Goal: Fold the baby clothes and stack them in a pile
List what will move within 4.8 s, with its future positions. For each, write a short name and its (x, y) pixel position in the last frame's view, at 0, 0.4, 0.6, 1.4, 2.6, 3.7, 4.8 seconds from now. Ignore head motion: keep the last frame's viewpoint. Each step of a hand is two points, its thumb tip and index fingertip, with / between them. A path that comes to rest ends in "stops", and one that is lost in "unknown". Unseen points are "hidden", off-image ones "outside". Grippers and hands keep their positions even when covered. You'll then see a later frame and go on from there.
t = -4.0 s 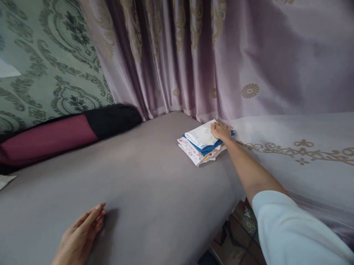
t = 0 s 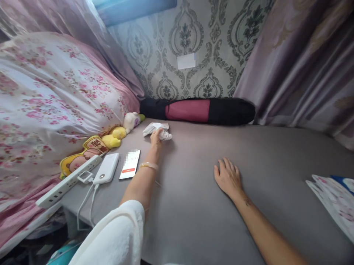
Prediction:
white baby shirt with bear print: hidden (191, 138) (207, 146) (232, 152) (249, 173) (238, 180) (232, 144)
right hand: (217, 167)/(219, 161) (220, 165)/(222, 157) (224, 162)/(225, 153) (241, 154)/(243, 153) (296, 146)/(293, 150) (297, 147)/(286, 144) (296, 113)/(290, 116)

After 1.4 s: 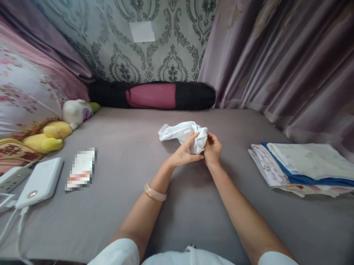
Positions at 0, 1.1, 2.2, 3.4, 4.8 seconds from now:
white baby shirt with bear print: (188, 135) (203, 157) (189, 153) (186, 124) (192, 126)
left hand: (203, 159)/(202, 133) (174, 128)/(171, 135) (141, 118)/(141, 117) (152, 85)/(148, 84) (148, 81)/(145, 82)
right hand: (202, 136)/(205, 134) (240, 123)/(239, 126) (239, 123)/(233, 121) (240, 90)/(236, 94) (242, 74)/(235, 81)

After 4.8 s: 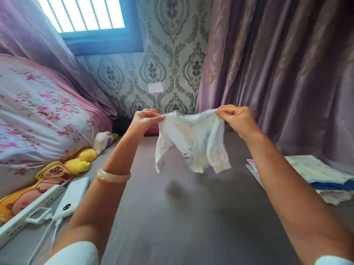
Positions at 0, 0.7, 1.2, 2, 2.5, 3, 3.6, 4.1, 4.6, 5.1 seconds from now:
white baby shirt with bear print: (192, 141) (188, 145) (188, 146) (185, 185) (186, 189) (185, 187) (183, 175) stops
left hand: (166, 118)/(163, 118) (165, 116)/(163, 118) (159, 118)/(159, 121) (165, 150)/(165, 151) (168, 159)/(169, 159) (174, 157)/(173, 157) (174, 150)/(173, 150) (164, 150)/(161, 155) (146, 162)/(144, 165) (145, 154)/(145, 155)
right hand: (214, 112)/(213, 115) (213, 113)/(212, 117) (215, 116)/(214, 117) (202, 149)/(202, 151) (199, 158)/(199, 160) (193, 157)/(192, 156) (190, 151)/(190, 151) (200, 152)/(202, 153) (217, 169)/(216, 170) (222, 157)/(220, 157)

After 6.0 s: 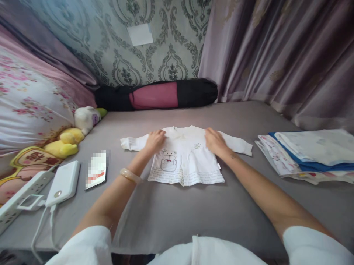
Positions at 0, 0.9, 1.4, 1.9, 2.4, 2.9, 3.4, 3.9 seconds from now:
left hand: (164, 138)/(166, 134) (180, 135)/(175, 129) (175, 164)/(174, 152) (151, 163)/(152, 161) (157, 163)/(154, 166) (151, 170)/(149, 163) (187, 175)/(187, 171) (189, 195)/(186, 173)
right hand: (207, 135)/(204, 134) (188, 135)/(193, 127) (195, 164)/(192, 152) (221, 157)/(219, 160) (212, 166)/(218, 171) (218, 170)/(223, 174) (188, 165)/(186, 154) (185, 146)/(185, 137)

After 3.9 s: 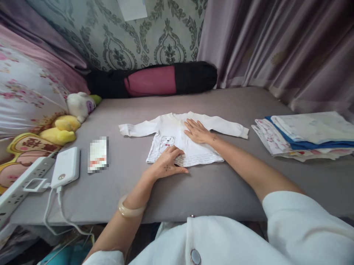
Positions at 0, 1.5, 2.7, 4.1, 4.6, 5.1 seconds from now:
left hand: (189, 174)/(186, 155) (187, 158)/(182, 165) (152, 146)/(151, 146) (187, 162)/(186, 147) stops
right hand: (185, 131)/(184, 123) (190, 149)/(198, 157) (159, 135)/(165, 126) (187, 145)/(187, 135) (189, 163)/(186, 150) unknown

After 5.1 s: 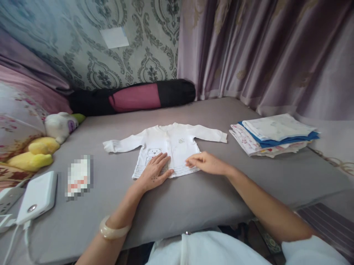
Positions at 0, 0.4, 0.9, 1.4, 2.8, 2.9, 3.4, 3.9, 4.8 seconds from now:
left hand: (172, 171)/(171, 158) (172, 157)/(171, 157) (183, 142)/(186, 137) (190, 137)/(187, 129) unknown

